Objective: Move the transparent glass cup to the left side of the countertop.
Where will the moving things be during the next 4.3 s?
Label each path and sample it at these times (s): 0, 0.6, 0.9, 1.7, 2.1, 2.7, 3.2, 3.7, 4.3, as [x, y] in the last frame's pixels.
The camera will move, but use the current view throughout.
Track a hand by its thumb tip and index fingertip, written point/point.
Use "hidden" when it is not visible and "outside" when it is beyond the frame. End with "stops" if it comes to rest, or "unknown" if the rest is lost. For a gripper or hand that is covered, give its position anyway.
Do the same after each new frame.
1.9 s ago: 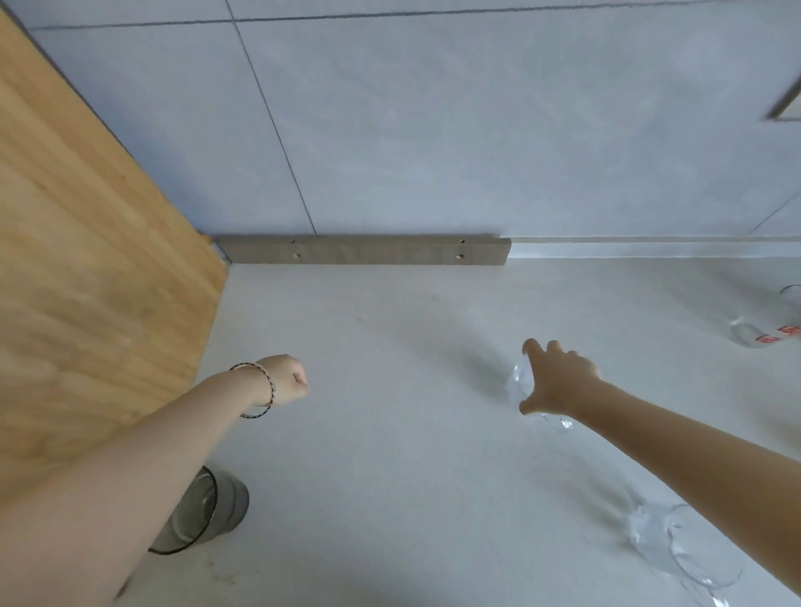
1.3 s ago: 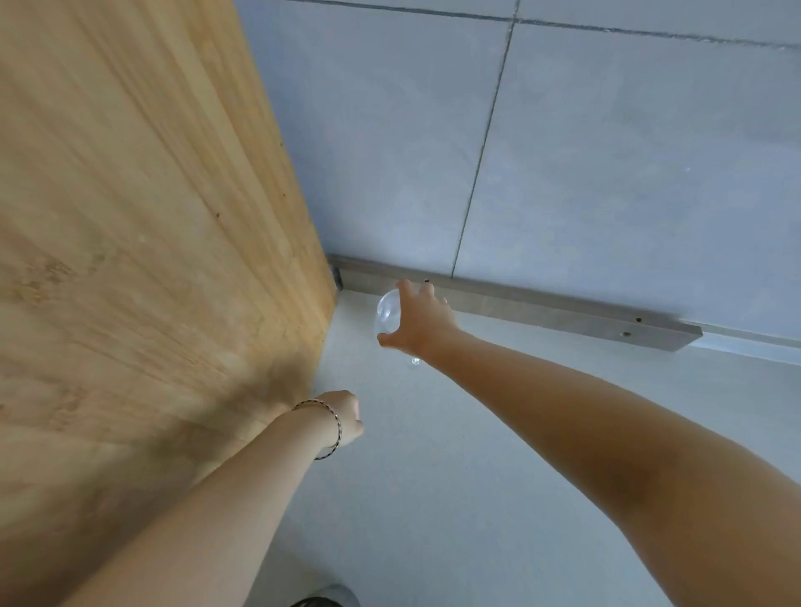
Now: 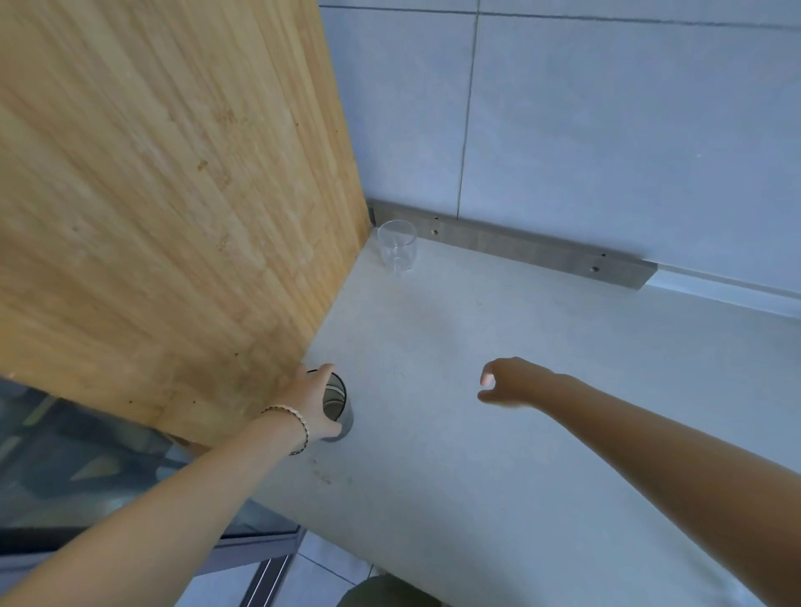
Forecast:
smoky grey glass tumbler: [332, 404] [457, 267] [461, 249] stops
clear glass mug: outside outside outside outside outside [743, 552] [557, 303] [531, 280] [535, 277]
left hand: [339, 425]/[334, 371] [470, 270]/[461, 231] [473, 252]/[468, 219] [555, 321]/[551, 322] [597, 413]/[609, 414] [501, 419]/[509, 418] [449, 331]/[453, 327] [444, 330]/[447, 323] [639, 403]/[641, 411]
right hand: [482, 389]/[482, 379] [575, 348]/[577, 345] [566, 330]/[567, 327] [640, 389]/[643, 382] outside [757, 567]/[763, 516] [542, 304]/[561, 268] [515, 271]/[546, 252] outside

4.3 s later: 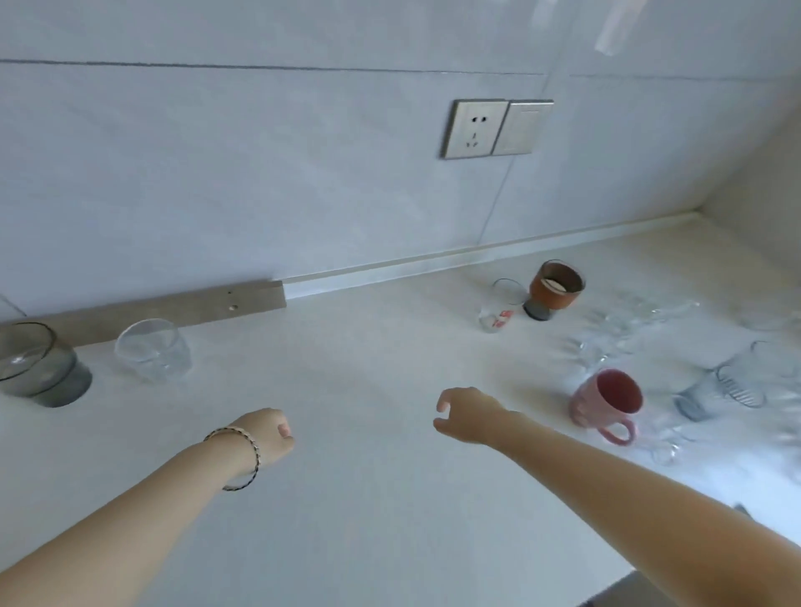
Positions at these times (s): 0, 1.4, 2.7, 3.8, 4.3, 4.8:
pink ceramic mug: [607, 402] [358, 396] [246, 325] stops
glass with red lettering: [502, 305] [502, 305] [502, 305] [352, 308] [327, 306] [318, 310]
left hand: [286, 431]/[293, 436] [217, 509]/[217, 508] [326, 429]/[325, 430] [277, 437]/[281, 441] [234, 434]/[238, 439] [388, 402]/[389, 406]
right hand: [436, 418]/[438, 406] [346, 414]/[346, 360] [469, 348]/[469, 332] [351, 317]/[352, 279] [318, 316]/[337, 273] [537, 363]/[533, 351]

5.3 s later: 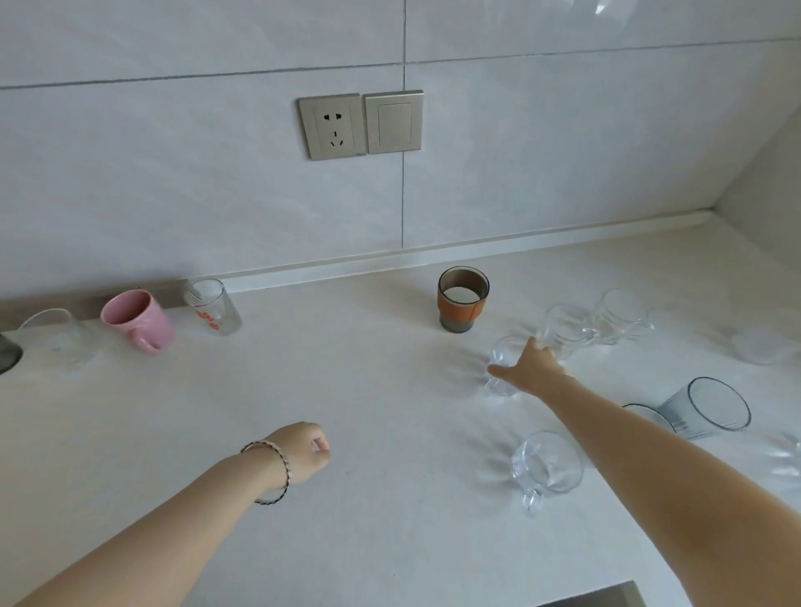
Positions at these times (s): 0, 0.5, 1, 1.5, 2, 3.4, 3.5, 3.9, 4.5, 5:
clear glass mug: [508, 364] [449, 378] [181, 433] outside outside hidden hidden hidden outside outside
clear glass mug: [547, 466] [547, 466] hidden hidden hidden [543, 462] [542, 461] [515, 450] [204, 454] outside
left hand: [326, 445]/[328, 448] [243, 483]/[247, 489] outside outside outside [331, 472]/[333, 477] [333, 479]/[334, 485] [259, 486]/[262, 487] [24, 547]/[33, 553] outside
right hand: [489, 369]/[536, 337] [437, 404]/[451, 352] [123, 485]/[141, 408] outside outside [520, 472]/[562, 428] [518, 476]/[565, 433] [499, 481]/[527, 426] [176, 494]/[180, 420] outside

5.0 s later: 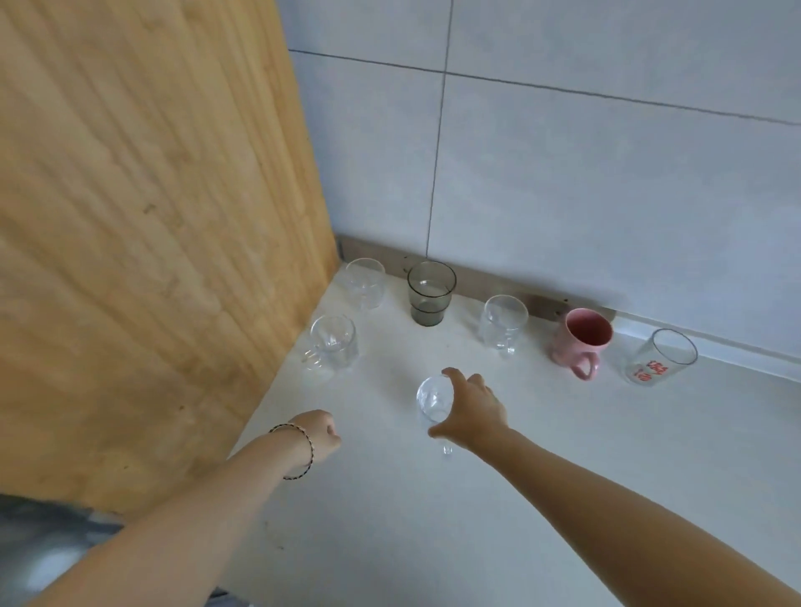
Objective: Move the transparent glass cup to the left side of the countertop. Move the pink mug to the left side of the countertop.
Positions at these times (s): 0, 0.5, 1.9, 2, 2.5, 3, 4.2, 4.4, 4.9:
clear glass mug: [438, 403] [402, 347] hidden hidden [399, 351] stops
dark glass with orange sleeve: hidden hidden outside outside outside [567, 436] [478, 387] stops
left hand: [327, 435]/[328, 435] [327, 421]/[327, 422] [800, 516]/[779, 514] [784, 512]/[772, 517] [675, 506]/[680, 514] [453, 472]/[455, 478] [684, 525]/[689, 535] outside outside
right hand: [432, 429]/[444, 368] [388, 362]/[421, 319] outside outside outside [572, 461]/[586, 387] outside outside outside

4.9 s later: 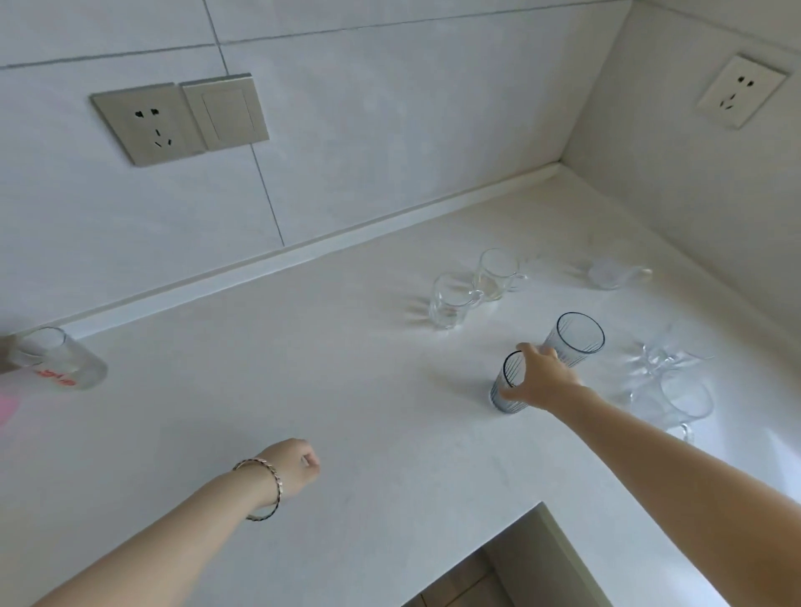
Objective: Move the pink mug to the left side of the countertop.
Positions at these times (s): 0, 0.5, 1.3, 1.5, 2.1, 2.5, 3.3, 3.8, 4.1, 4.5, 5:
ribbed blue glass tumbler: [514, 382] [353, 393] outside outside outside stops
clear glass mug: [452, 300] [452, 300] [452, 300] [452, 300] [452, 300] [452, 300] [417, 328] [201, 440] [86, 437] stops
left hand: [314, 458]/[317, 466] [186, 505]/[192, 513] outside outside [117, 510]/[116, 517] [328, 417]/[330, 422] [265, 472]/[270, 475] [65, 600]/[67, 606] outside outside [170, 489]/[173, 494]
right hand: [498, 393]/[518, 349] [345, 413]/[346, 357] outside outside [267, 455]/[276, 440] [451, 339]/[449, 323] [416, 347]/[409, 299] [189, 476]/[182, 403] [73, 472]/[73, 399] [98, 462]/[84, 399] [335, 446]/[336, 424]

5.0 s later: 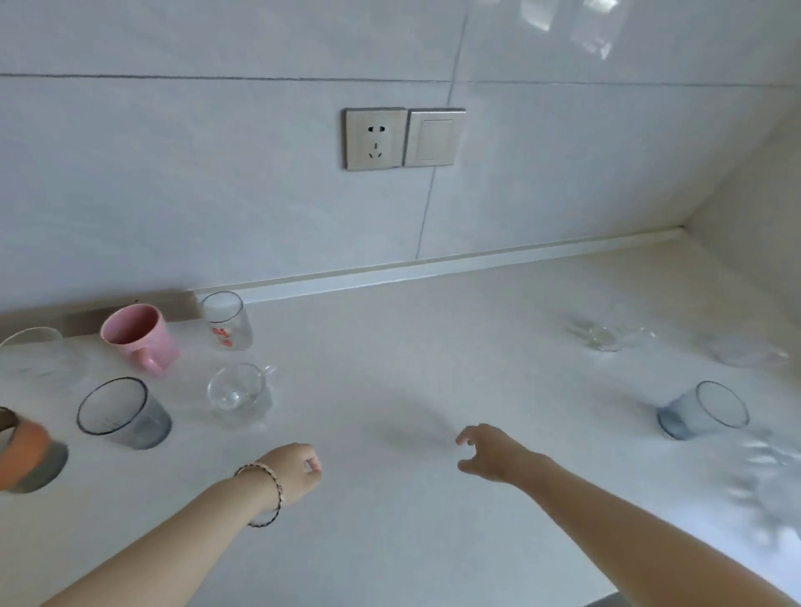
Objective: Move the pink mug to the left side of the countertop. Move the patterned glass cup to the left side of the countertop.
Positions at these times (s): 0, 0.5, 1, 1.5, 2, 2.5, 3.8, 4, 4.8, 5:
ribbed blue glass tumbler: [702, 411] [687, 410] [665, 407] [439, 459] outside outside outside hidden hidden hidden
left hand: [318, 463]/[321, 468] [525, 444]/[531, 451] [515, 447]/[527, 457] [323, 566]/[333, 573] outside outside outside outside [645, 496]/[632, 493] [665, 455]/[659, 463]
right hand: [461, 460]/[456, 438] [702, 410]/[693, 375] [674, 422]/[678, 380] [436, 491]/[422, 412] outside/[34, 574] outside outside outside outside outside

